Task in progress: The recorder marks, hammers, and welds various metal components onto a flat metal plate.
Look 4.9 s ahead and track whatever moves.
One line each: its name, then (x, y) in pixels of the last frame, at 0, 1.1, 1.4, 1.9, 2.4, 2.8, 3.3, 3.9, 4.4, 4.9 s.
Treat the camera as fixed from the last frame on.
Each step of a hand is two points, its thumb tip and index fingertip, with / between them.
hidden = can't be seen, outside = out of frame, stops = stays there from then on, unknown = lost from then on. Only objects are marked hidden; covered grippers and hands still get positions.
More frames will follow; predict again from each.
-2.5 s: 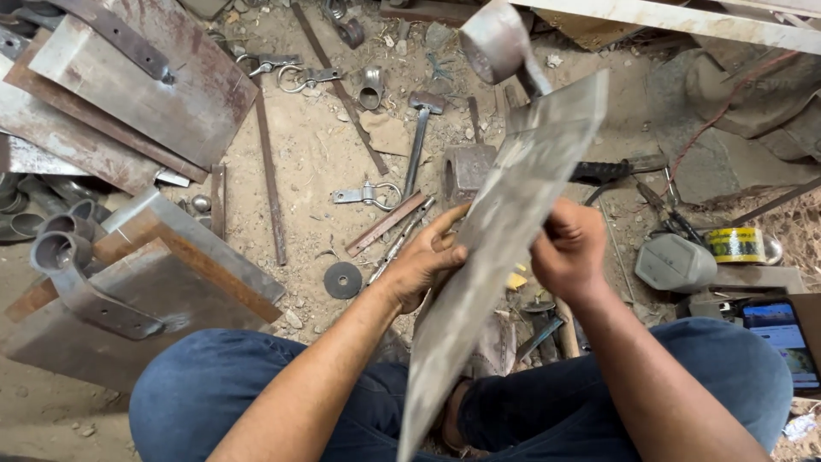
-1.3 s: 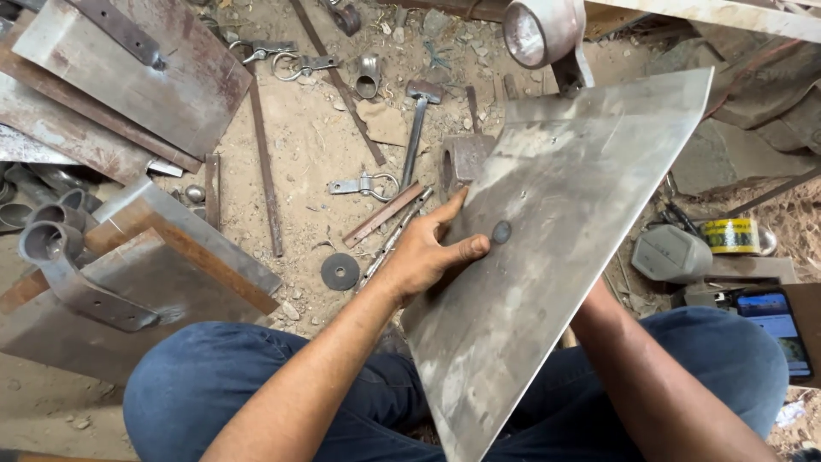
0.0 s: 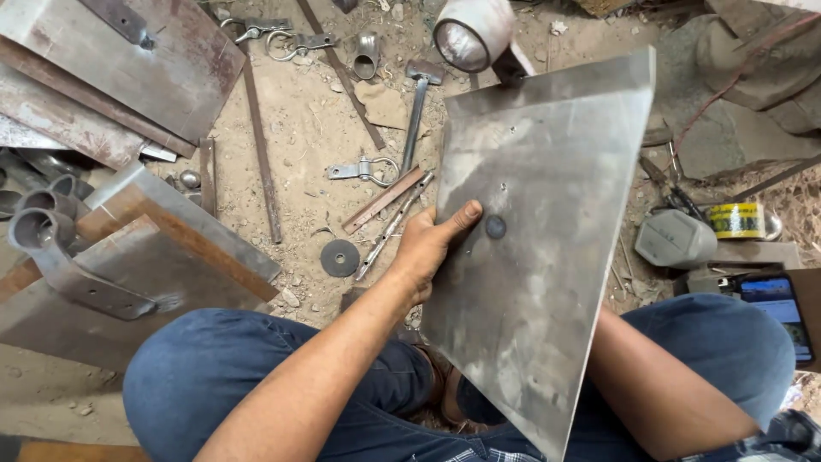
flat steel plate with ring socket: (532, 244) (519, 233) (517, 236) (475, 213) (473, 178) (471, 179) (475, 179) (477, 179) (480, 183) (471, 175)
left hand: (476, 206)/(475, 221) (474, 205)/(479, 224) (474, 205)/(475, 227) (442, 196)/(412, 203) (447, 164)/(419, 168) (446, 165)/(425, 174) (451, 167)/(418, 169) (451, 191)/(431, 186) (444, 203)/(433, 194) (425, 189)/(423, 187)
right hand: (526, 215)/(509, 208) (529, 212)/(529, 176) (524, 208)/(523, 185) (587, 148)/(523, 151) (518, 157)/(517, 158) (516, 154)/(520, 155) (517, 152)/(522, 156) (484, 153)/(484, 145) (608, 180)/(617, 169) (560, 309)/(550, 290)

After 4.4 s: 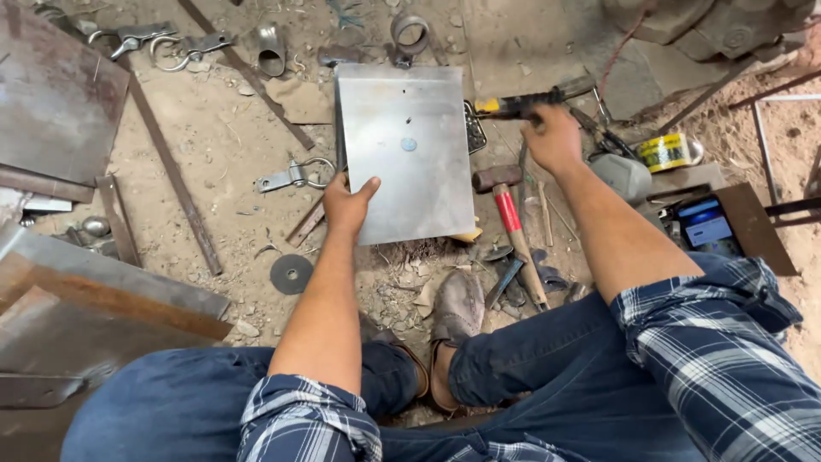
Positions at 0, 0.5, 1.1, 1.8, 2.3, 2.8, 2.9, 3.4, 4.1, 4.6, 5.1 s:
flat steel plate with ring socket: (407, 154) (396, 148) (393, 149) stops
dark steel punch: (504, 282) (504, 282) (490, 279) (386, 99) (364, 86) (351, 83) (360, 97) (362, 85) (371, 93) (390, 76) (367, 90)
left hand: (377, 181)/(365, 176) (354, 171)/(352, 171) (354, 169)/(349, 170) (370, 174)/(352, 168) (369, 171)/(353, 169) (368, 169)/(349, 169) stops
right hand: (523, 126)/(528, 114) (509, 257)/(497, 242) (505, 270)/(488, 243) (405, 76)/(409, 72) (373, 95)/(386, 68) (360, 90)/(357, 59) (380, 104)/(365, 82) (369, 92)/(365, 62) (375, 95)/(361, 58) (387, 57)/(399, 22) (370, 89)/(357, 61)

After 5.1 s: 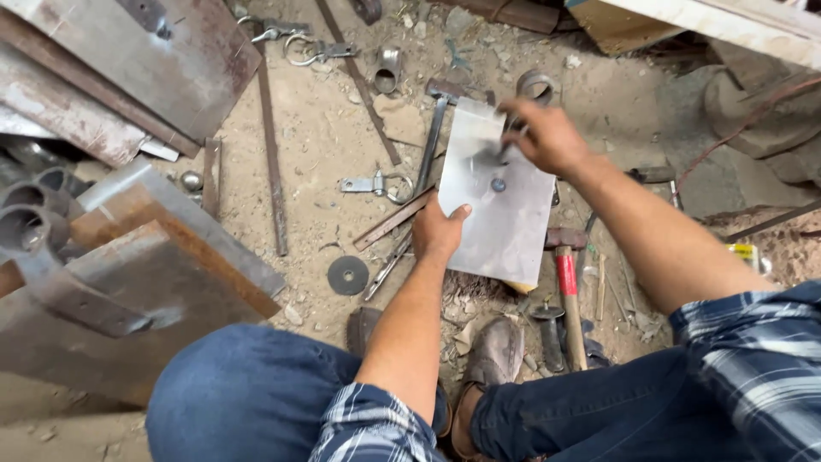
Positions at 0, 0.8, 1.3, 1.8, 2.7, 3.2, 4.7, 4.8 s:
dark steel punch: (508, 139) (550, 342) (534, 354) stops
small metal nut: hidden hidden hidden hidden (590, 159) (504, 162) (527, 120) (528, 118)
right hand: (504, 137)/(501, 108) (547, 334)/(534, 315) (562, 212)/(564, 201) (570, 201)/(569, 205) (579, 153)/(585, 154) (497, 168)/(501, 156) (529, 128)/(540, 111) (533, 123)/(546, 100)

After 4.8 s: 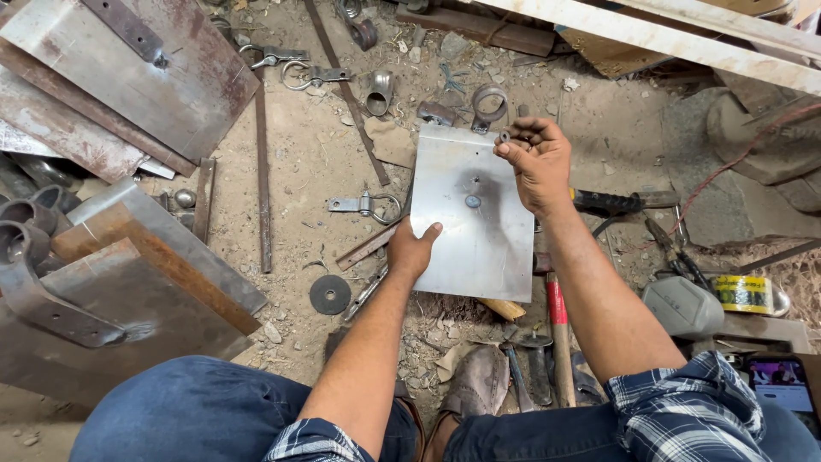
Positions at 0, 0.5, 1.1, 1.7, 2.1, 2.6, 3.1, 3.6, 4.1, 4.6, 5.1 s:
yellow and black welding electrode holder: (603, 201) (603, 201) (603, 201) (603, 201) (589, 193) (635, 191) (729, 274) (647, 294) (645, 292) stops
small metal nut: (503, 139) (504, 160) (480, 180) stops
right hand: (505, 144)/(518, 121) (498, 157)/(498, 157) (482, 176)/(479, 174) (565, 152)/(564, 145) (594, 211)/(588, 190) (635, 204)/(646, 190) (689, 269)/(691, 262) (599, 313)/(623, 296) (600, 314)/(622, 296) (593, 318)/(613, 297) (598, 317)/(621, 300)

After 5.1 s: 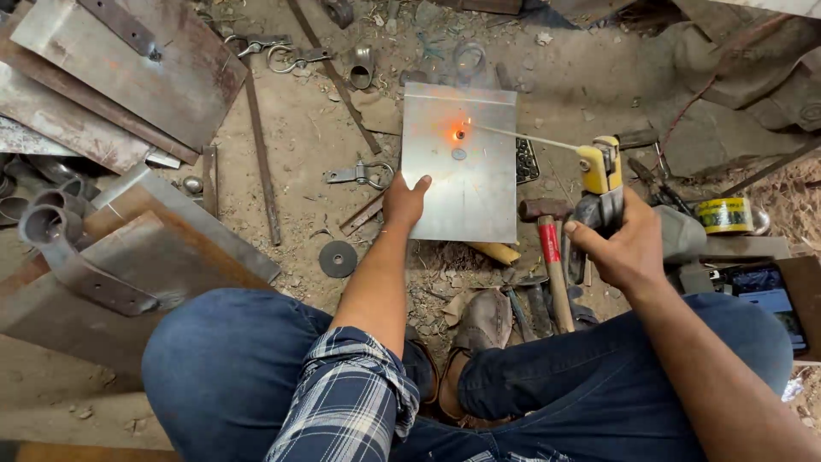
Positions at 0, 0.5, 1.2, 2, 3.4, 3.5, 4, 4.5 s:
yellow and black welding electrode holder: (602, 193) (596, 194) (567, 220) (591, 199) (598, 200) (597, 200) (591, 200) (589, 196)
right hand: (571, 224)/(591, 209) (566, 225)/(586, 206) (554, 249)/(574, 224) (561, 234)/(580, 205) stops

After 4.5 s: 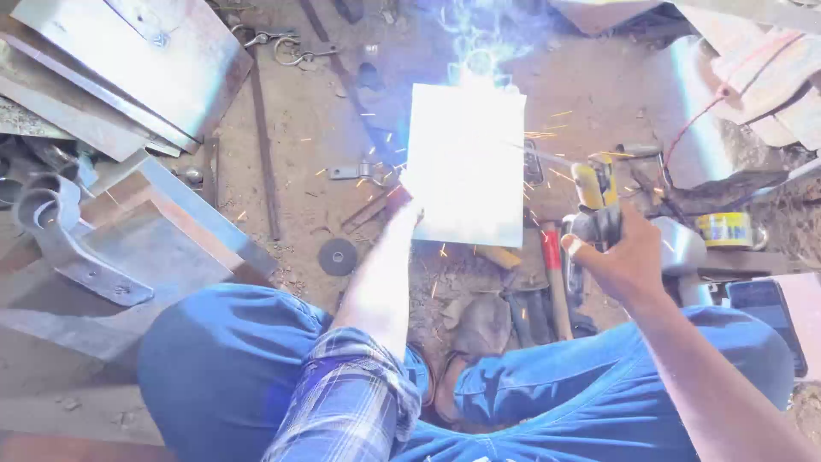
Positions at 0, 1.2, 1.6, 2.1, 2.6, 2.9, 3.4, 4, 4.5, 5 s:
red-handled hammer: (554, 263) (554, 263) (554, 263) (554, 263) (552, 246) (554, 238) (633, 70) (506, 124) (525, 71) outside
yellow and black welding electrode holder: (598, 205) (587, 213) (652, 186) (583, 139) (576, 146) stops
left hand: (433, 179)/(407, 174) (435, 184)/(421, 183) (434, 183)/(414, 179) (431, 180)/(415, 173) (431, 180)/(417, 177) (431, 176)/(414, 168) (429, 185)/(419, 179) stops
right hand: (570, 241)/(589, 214) (570, 243)/(586, 213) (608, 221)/(642, 207) (588, 178)/(591, 161) (548, 279)/(571, 269) (553, 250)/(564, 268) (724, 162)/(671, 171) (529, 176)/(530, 208) (540, 140)/(532, 160) (722, 84)/(663, 76)

